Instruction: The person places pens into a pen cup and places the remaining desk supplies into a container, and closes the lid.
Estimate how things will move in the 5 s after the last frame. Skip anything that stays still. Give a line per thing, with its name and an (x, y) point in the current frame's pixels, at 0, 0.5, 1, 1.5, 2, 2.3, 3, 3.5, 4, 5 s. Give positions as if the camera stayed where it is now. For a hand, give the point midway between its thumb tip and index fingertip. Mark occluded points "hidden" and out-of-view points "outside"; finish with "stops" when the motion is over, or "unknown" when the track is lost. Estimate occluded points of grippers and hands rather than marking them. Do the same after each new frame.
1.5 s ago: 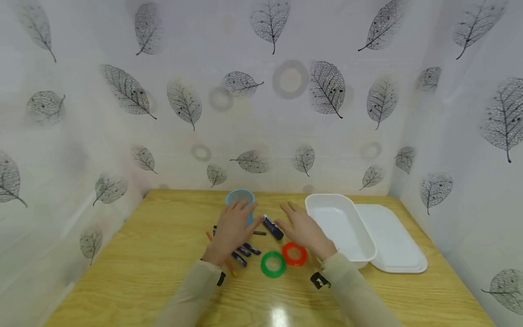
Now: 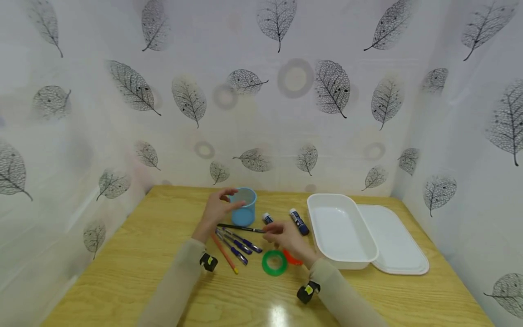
orange pencil: (225, 253) (225, 253) (225, 253) (223, 250) (224, 251) (225, 254) (220, 262) (223, 260) (228, 255) (255, 243)
right hand: (263, 233) (251, 245) (237, 265) (232, 272) (240, 271) (242, 265) (243, 264) (246, 263) (249, 256) (273, 222)

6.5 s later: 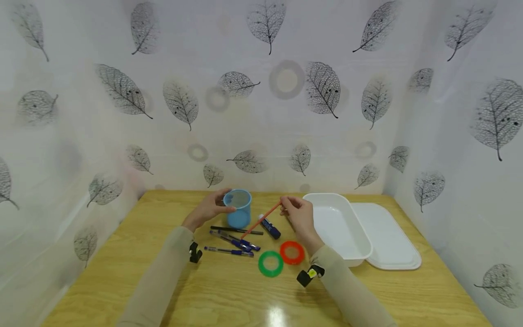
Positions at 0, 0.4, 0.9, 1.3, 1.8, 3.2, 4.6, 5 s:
orange pencil: (262, 220) (264, 212) (263, 205) (265, 198) (263, 193) (247, 197) (242, 202) (241, 202)
right hand: (281, 198) (282, 193) (283, 186) (285, 182) (286, 179) (262, 180) (251, 179) (249, 178)

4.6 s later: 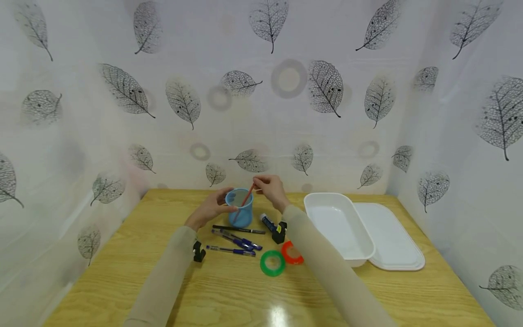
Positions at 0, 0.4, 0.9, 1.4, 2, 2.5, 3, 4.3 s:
right hand: (253, 179) (251, 178) (253, 178) (255, 182) (256, 190) (256, 198) (254, 209) (249, 249)

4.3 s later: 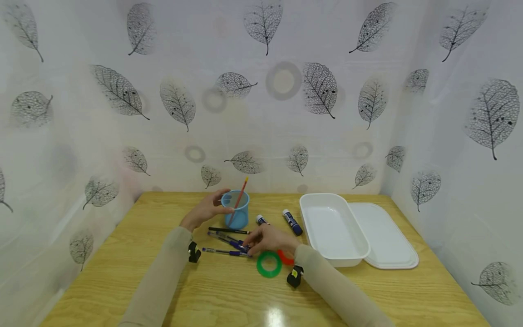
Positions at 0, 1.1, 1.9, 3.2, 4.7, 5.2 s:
blue gel pen: (227, 253) (226, 259) (231, 267) (234, 255) (250, 231) (249, 227)
right hand: (245, 251) (246, 255) (248, 255) (249, 237) (258, 211) (256, 206)

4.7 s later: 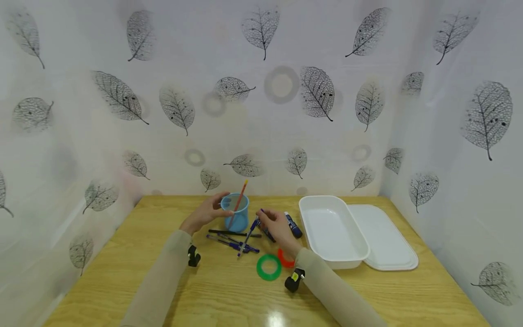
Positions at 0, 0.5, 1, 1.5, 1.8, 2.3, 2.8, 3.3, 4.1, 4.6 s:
blue gel pen: (249, 233) (248, 230) (250, 221) (251, 212) (253, 204) (255, 195) (250, 191) (248, 197) (241, 207) (239, 207)
right hand: (257, 213) (255, 208) (257, 201) (260, 192) (264, 185) (268, 178) (261, 175) (256, 177) (244, 188) (243, 190)

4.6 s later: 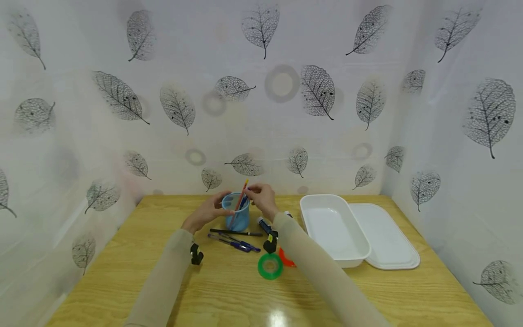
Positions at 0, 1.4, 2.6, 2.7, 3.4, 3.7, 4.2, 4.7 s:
right hand: (244, 190) (243, 190) (251, 196) (252, 197) (249, 218) (247, 231) (249, 239) (248, 244)

